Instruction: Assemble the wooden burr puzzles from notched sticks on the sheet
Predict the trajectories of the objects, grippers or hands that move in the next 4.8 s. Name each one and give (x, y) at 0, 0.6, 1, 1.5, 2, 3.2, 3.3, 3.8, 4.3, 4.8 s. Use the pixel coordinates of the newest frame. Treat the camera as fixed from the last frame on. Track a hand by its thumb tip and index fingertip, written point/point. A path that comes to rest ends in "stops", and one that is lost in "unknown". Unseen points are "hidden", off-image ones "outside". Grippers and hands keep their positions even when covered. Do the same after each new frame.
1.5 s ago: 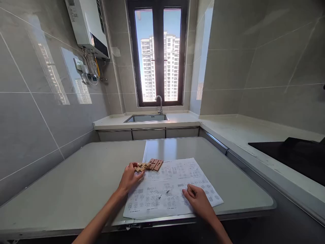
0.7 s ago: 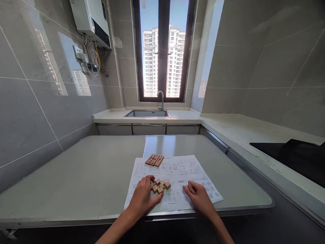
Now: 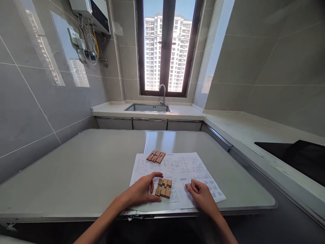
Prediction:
light notched wooden stick: (159, 187) (158, 184) (158, 183) (158, 182) (158, 182) (158, 166) (159, 162) (159, 156) (161, 158) (157, 150)
light notched wooden stick: (169, 189) (169, 189) (169, 189) (169, 189) (168, 188) (165, 162) (164, 158) (157, 167) (166, 155) (167, 151)
left hand: (160, 202)/(163, 177) (160, 198)/(161, 175) (157, 195)/(159, 174) (158, 193)/(159, 173) (158, 194)/(158, 173) (158, 174)/(158, 156) (160, 169)/(159, 152) (162, 164)/(158, 151) (159, 155)/(161, 162) (157, 152)/(161, 155)
right hand: (186, 184)/(198, 192) (186, 184)/(197, 194) (185, 185)/(195, 195) (184, 185)/(194, 195) (166, 194)/(168, 191) (167, 162)/(167, 159) (167, 156)/(167, 155) (159, 162)/(158, 163) (163, 157)/(162, 157) (169, 149)/(167, 151)

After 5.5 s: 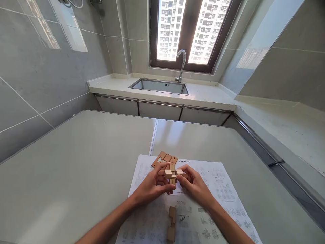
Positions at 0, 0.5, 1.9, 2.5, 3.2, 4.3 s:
light notched wooden stick: (174, 174) (173, 175) (167, 167) (167, 166) (171, 175) (170, 177)
light notched wooden stick: (172, 224) (172, 224) (167, 205) (178, 174) (177, 179) (176, 179)
left hand: (176, 187)/(173, 166) (177, 194)/(175, 170) (173, 180)/(167, 161) (174, 181)/(167, 161) (178, 193)/(174, 169) (177, 193)/(178, 167)
right hand: (177, 174)/(178, 177) (176, 174)/(178, 178) (171, 210)/(171, 203) (181, 177)/(181, 174) (180, 183)/(178, 178) (181, 178)/(179, 182)

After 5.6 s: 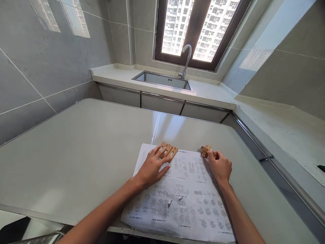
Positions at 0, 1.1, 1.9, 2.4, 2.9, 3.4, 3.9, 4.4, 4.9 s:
flat brown slotted wooden stick: (172, 154) (179, 165) (182, 160) (186, 156) (192, 151) (188, 152) stops
flat brown notched wooden stick: (166, 151) (173, 161) (174, 161) (175, 163) (181, 156) (179, 157) stops
flat brown notched wooden stick: (161, 147) (169, 155) (172, 152) stops
left hand: (169, 167)/(173, 159) (172, 170)/(177, 165) (171, 158)/(168, 157) (177, 166)/(171, 168) (175, 152)/(173, 161) (174, 151)/(171, 160) stops
right hand: (211, 151)/(213, 161) (177, 167)/(179, 155) (176, 166)/(183, 152) (183, 159)/(190, 149) (201, 157)/(190, 150) (191, 161)/(188, 150) (192, 162)/(187, 148) stops

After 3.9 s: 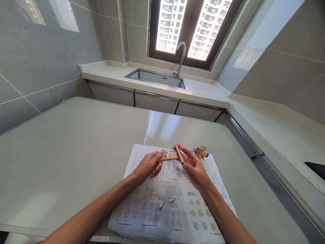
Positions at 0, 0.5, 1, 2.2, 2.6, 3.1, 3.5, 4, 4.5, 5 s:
right hand: (184, 164)/(180, 149) (185, 165)/(179, 147) (185, 165)/(180, 147) (185, 163)/(181, 147) (186, 162)/(182, 146) (185, 165)/(182, 148) (183, 166)/(182, 150) (183, 167)/(183, 151) (182, 165)/(185, 154) (182, 165)/(183, 154)

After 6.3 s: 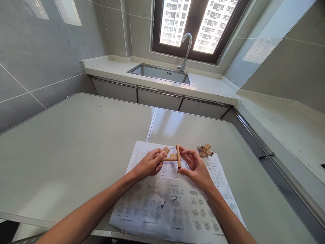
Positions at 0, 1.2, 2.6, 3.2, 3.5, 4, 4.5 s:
flat brown slotted wooden stick: (179, 157) (176, 160) (175, 161) (160, 142) (160, 141) (163, 145) (167, 149)
flat brown notched wooden stick: (171, 158) (173, 161) (173, 162) (160, 142) (159, 141) (162, 144) (167, 149)
flat brown notched wooden stick: (166, 150) (166, 150) (166, 150) (160, 157) (159, 159) (164, 169) (179, 157)
left hand: (168, 152)/(163, 159) (168, 153)/(165, 161) (169, 155)/(165, 163) (154, 142)/(154, 149) (154, 142)/(155, 147) (156, 143)/(157, 148) (161, 146)/(162, 153)
right hand: (177, 171)/(183, 154) (174, 176)/(180, 157) (173, 175)/(177, 152) (169, 171)/(165, 157) (165, 178)/(158, 162) (164, 178)/(163, 160) (175, 162)/(183, 151)

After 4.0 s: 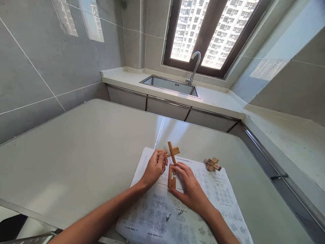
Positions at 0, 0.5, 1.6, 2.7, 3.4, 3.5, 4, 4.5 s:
flat brown slotted wooden stick: (172, 153) (177, 158) (181, 174) (184, 171) (185, 171) (185, 172) (189, 166) (198, 164)
flat brown notched wooden stick: (172, 152) (177, 158) (179, 169) (180, 169) (184, 170) (185, 170) (187, 165) (197, 162)
flat brown notched wooden stick: (172, 178) (187, 167) (190, 168) (184, 173) (186, 173) (186, 173) (190, 168) (199, 165)
left hand: (166, 151)/(166, 156) (171, 155)/(171, 161) (180, 166)/(179, 174) (179, 166)/(177, 172) (175, 170)/(184, 161) (175, 169)/(183, 160) (179, 173)/(181, 159) (179, 173)/(181, 167)
right hand: (171, 188)/(171, 169) (183, 172)/(192, 161) (189, 177)/(190, 162) (180, 184)/(182, 166) (182, 182)/(185, 164) (183, 181)/(186, 164) (185, 173)/(191, 161) (191, 167)/(202, 157)

